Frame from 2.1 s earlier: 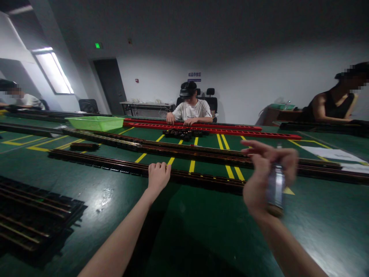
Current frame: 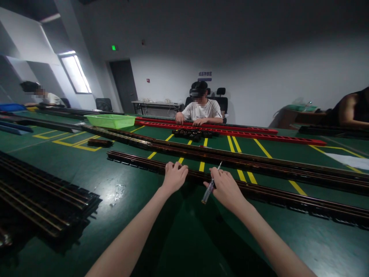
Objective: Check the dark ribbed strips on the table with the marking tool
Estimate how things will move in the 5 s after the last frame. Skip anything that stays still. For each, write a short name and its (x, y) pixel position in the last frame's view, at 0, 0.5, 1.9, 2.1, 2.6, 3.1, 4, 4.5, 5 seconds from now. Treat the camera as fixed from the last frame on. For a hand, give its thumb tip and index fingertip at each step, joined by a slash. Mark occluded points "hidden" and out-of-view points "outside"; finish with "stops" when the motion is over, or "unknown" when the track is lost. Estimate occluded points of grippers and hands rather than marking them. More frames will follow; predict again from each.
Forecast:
long dark ribbed strip: (234, 187) (242, 191) (254, 194) (256, 196) (258, 195) (257, 192) (242, 190) (236, 189) (233, 188)
pen-like marking tool with clear handle: (211, 185) (214, 187) (213, 189) (212, 189) (213, 189) (215, 189) (222, 158) (184, 155) (180, 153)
left hand: (186, 169)/(187, 169) (199, 175)/(201, 169) (188, 169)/(186, 170) (194, 172)/(192, 173) (191, 172)/(195, 169) (150, 161)/(151, 163) (158, 160)/(159, 167) stops
right hand: (207, 181)/(209, 179) (211, 182)/(213, 183) (205, 183)/(211, 178) (205, 183)/(209, 178) (216, 182)/(212, 178) (219, 185)/(211, 177) (208, 152)/(203, 160) (173, 156)/(174, 158) (173, 151)/(174, 155)

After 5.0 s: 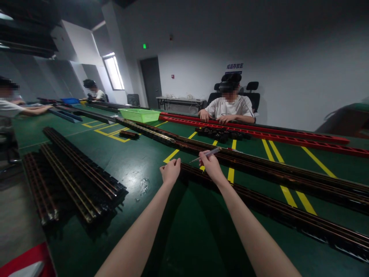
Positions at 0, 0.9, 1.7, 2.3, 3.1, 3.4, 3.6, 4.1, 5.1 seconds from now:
long dark ribbed strip: (274, 209) (274, 208) (275, 209) (275, 209) (288, 214) stops
pen-like marking tool with clear handle: (206, 155) (201, 160) (202, 160) (206, 159) (214, 163) (216, 163) (217, 163) (220, 162) (220, 163)
left hand: (179, 159)/(181, 166) (178, 159)/(181, 166) (178, 159)/(181, 166) (178, 158)/(181, 166) (180, 160)/(181, 166) (180, 160)/(181, 165) (180, 160)/(181, 165) (180, 159)/(181, 165) (187, 162)/(189, 161)
right hand: (199, 152)/(199, 156) (193, 160)/(191, 163) (195, 160)/(193, 162) (199, 158)/(198, 161) (205, 163)/(204, 166) (207, 163)/(206, 165) (208, 163)/(207, 165) (212, 162)/(211, 164) (207, 159)/(209, 165)

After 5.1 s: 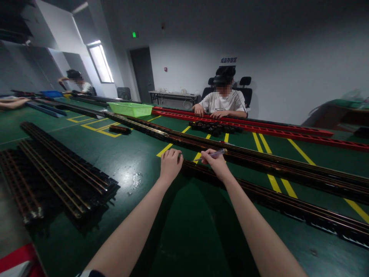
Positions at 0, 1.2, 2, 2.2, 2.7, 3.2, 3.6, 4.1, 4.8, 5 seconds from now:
pen-like marking tool with clear handle: (213, 155) (219, 156) (224, 157) (226, 157) (225, 156) (223, 155) (219, 156) (218, 155) (221, 158) (222, 158)
left hand: (181, 156)/(182, 154) (185, 158)/(186, 162) (185, 158)/(186, 162) (185, 158)/(185, 162) (185, 157)/(186, 162) (192, 160)/(195, 161) (192, 160)/(192, 163) (188, 158)/(188, 165) (182, 156)/(183, 164) unknown
right hand: (200, 152)/(202, 158) (208, 152)/(210, 160) (215, 148)/(215, 160) (217, 149)/(217, 160) (216, 150)/(215, 160) (215, 150)/(215, 160) (209, 150)/(209, 160) (206, 151)/(207, 160) (210, 152)/(211, 162) (212, 152)/(213, 162)

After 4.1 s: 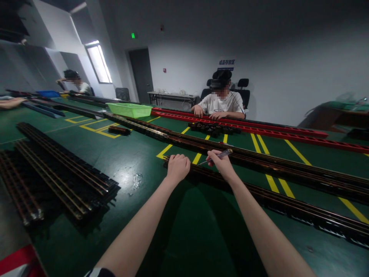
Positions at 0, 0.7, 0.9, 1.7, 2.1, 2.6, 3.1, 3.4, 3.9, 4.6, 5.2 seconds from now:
pen-like marking tool with clear handle: (217, 155) (221, 159) (222, 159) (223, 157) (223, 158) (220, 158) (221, 159) (223, 158) stops
right hand: (206, 151)/(207, 161) (210, 153)/(211, 163) (212, 153)/(212, 162) (214, 153)/(215, 162) (214, 152)/(214, 162) (209, 153)/(209, 162) (210, 154)/(211, 163) (213, 154)/(213, 163) stops

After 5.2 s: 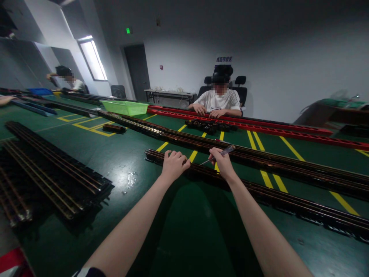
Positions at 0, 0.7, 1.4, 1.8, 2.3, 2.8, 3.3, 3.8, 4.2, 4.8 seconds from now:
long dark ribbed strip: (255, 192) (256, 191) (253, 191) (251, 190) (251, 191) (252, 191) (251, 192) (251, 190) (247, 189) (247, 190)
pen-like marking tool with clear handle: (219, 155) (219, 156) (215, 155) (212, 156) (217, 157) (223, 157) (224, 156) (220, 155) (215, 156) (218, 157)
right hand: (209, 149)/(211, 160) (207, 150)/(210, 161) (203, 151)/(204, 161) (198, 153)/(200, 162) (204, 152)/(206, 162) (212, 152)/(212, 162) (214, 151)/(214, 161) (208, 151)/(209, 161) (202, 152)/(204, 162) (205, 153)/(207, 162)

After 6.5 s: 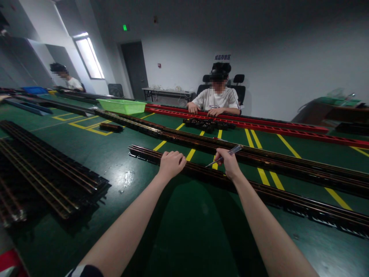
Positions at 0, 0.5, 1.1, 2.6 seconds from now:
pen-like marking tool with clear handle: (226, 155) (222, 153) (213, 155) (224, 156)
right hand: (216, 149)/(216, 160) (212, 148)/(212, 159) (201, 150)/(202, 160) (212, 151)/(214, 161)

